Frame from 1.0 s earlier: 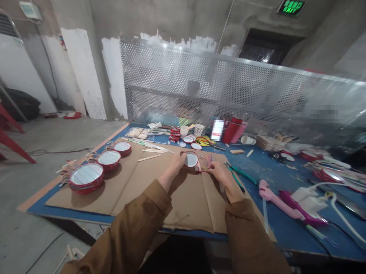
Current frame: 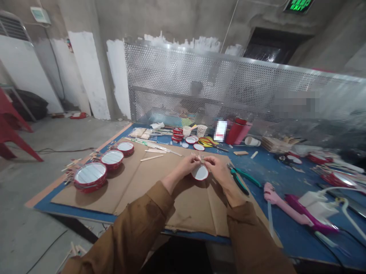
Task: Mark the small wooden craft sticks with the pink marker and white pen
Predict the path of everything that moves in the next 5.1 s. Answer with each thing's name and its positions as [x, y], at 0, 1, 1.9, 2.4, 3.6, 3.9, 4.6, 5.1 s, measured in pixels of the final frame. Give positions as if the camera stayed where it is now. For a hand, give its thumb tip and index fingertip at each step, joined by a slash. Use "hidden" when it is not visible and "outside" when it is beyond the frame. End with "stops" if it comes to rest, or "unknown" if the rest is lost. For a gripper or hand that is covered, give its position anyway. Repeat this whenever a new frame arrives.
small red drum with white head: [200, 172] [199, 172] [198, 171] [196, 168] [188, 157] [188, 158] [189, 158] [194, 162]
left hand: [201, 163]/[201, 165] [203, 164]/[202, 165] [203, 162]/[200, 163] [197, 159]/[197, 160] [182, 149]/[183, 150] [183, 149]/[185, 150] [186, 146]/[187, 150] [194, 150]/[193, 153]
right hand: [203, 161]/[202, 162] [203, 162]/[202, 164] [201, 161]/[204, 163] [200, 159]/[204, 160] [184, 166]/[187, 167] [184, 165]/[190, 167] [192, 158]/[195, 157] [195, 156]/[196, 157]

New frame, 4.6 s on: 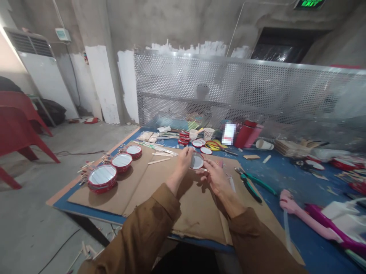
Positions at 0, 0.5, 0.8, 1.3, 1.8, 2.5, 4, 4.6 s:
small red drum with white head: [196, 162] [201, 165] [204, 167] [205, 167] [195, 158] [196, 158] [202, 167] [204, 170]
pink marker: hidden hidden hidden hidden [210, 168] [212, 162] [230, 171] [230, 171]
left hand: [192, 149]/[194, 153] [201, 153]/[200, 157] [205, 158]/[206, 159] [206, 158]/[206, 159] [191, 151]/[192, 149] [192, 152]/[192, 150] [201, 161]/[202, 161] [206, 164]/[206, 162]
right hand: [199, 162]/[202, 161] [203, 160]/[203, 161] [204, 160]/[204, 161] [206, 159]/[205, 161] [212, 165]/[212, 167] [213, 167]/[212, 163] [209, 158]/[207, 161] [204, 161]/[205, 163]

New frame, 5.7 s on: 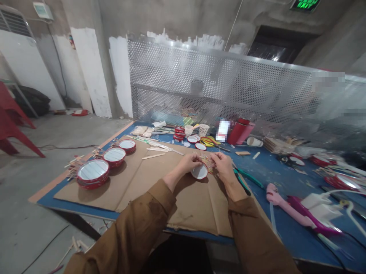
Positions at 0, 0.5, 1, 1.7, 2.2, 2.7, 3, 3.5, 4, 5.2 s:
small red drum with white head: [199, 171] [200, 170] [199, 168] [198, 167] [195, 163] [196, 163] [195, 159] [195, 158] [194, 155] [206, 157]
left hand: [201, 164]/[201, 163] [201, 164]/[201, 163] [198, 161]/[199, 159] [195, 160]/[198, 159] [192, 156]/[194, 157] [193, 156]/[195, 155] [190, 152]/[191, 151] [190, 151]/[190, 150] [188, 148]/[188, 147] [206, 166]/[208, 152]
right hand: [208, 155]/[208, 157] [201, 159]/[202, 161] [200, 159]/[204, 160] [202, 166]/[206, 169] [198, 165]/[200, 166] [199, 162]/[204, 168] [195, 167]/[197, 170] [197, 165]/[198, 168] [200, 161]/[202, 162] [210, 155]/[210, 155]

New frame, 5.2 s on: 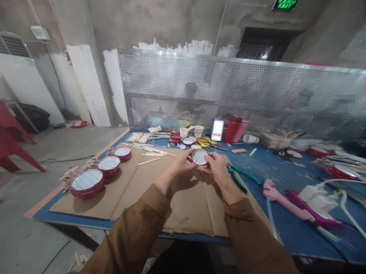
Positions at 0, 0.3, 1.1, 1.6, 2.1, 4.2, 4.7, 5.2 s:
small red drum with white head: [200, 158] [198, 158] [198, 157] [198, 157] [197, 158] [192, 168] [195, 170] [195, 171]
left hand: [200, 167]/[201, 153] [198, 166]/[199, 152] [199, 165]/[200, 153] [193, 164]/[197, 150] [191, 164]/[196, 149] [194, 162]/[195, 160] [196, 164]/[199, 163] [197, 165]/[199, 164]
right hand: [203, 155]/[204, 155] [202, 156]/[204, 156] [201, 155]/[204, 156] [201, 155]/[204, 156] [201, 156]/[203, 156] [207, 163]/[205, 164] [209, 157]/[207, 161] [203, 158]/[203, 158]

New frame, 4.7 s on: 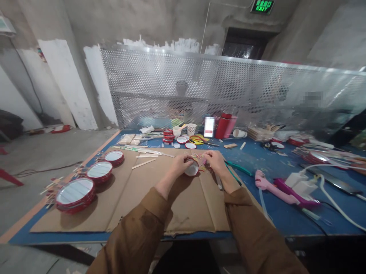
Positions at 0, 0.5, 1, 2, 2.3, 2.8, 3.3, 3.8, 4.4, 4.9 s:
left hand: [192, 162]/[194, 161] [193, 163]/[195, 162] [192, 160]/[194, 162] [191, 162]/[191, 163] [191, 161]/[191, 162] [193, 159]/[190, 160] [196, 162]/[191, 163] [196, 165]/[191, 164] [188, 157]/[187, 158] [185, 156]/[184, 157]
right hand: [204, 154]/[202, 158] [199, 156]/[198, 156] [193, 158]/[194, 159] [197, 158]/[193, 158] [193, 161]/[192, 164] [191, 159]/[192, 161] [190, 159]/[192, 162] [193, 154]/[197, 156] [191, 160]/[194, 162] [189, 169]/[193, 168]

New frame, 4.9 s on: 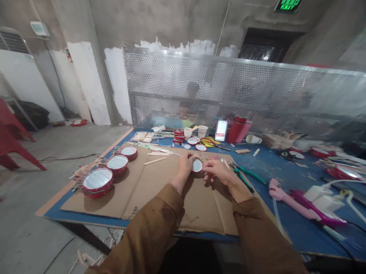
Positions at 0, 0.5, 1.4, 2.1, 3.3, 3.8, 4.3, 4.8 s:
small red drum with white head: [197, 165] [194, 163] [190, 156] [201, 161] [201, 161] [202, 160] [200, 163] [201, 164]
left hand: [195, 157]/[195, 158] [191, 155]/[191, 156] [190, 147]/[190, 148] [197, 153]/[197, 154] [200, 155]/[197, 153] [199, 155]/[199, 151] [197, 157]/[200, 157] [204, 157]/[205, 158]
right hand: [199, 170]/[203, 170] [196, 167]/[202, 167] [200, 162]/[202, 164] [207, 158]/[206, 158] [207, 159]/[206, 159] [206, 159]/[206, 159] [205, 158]/[204, 156] [205, 163]/[205, 157]

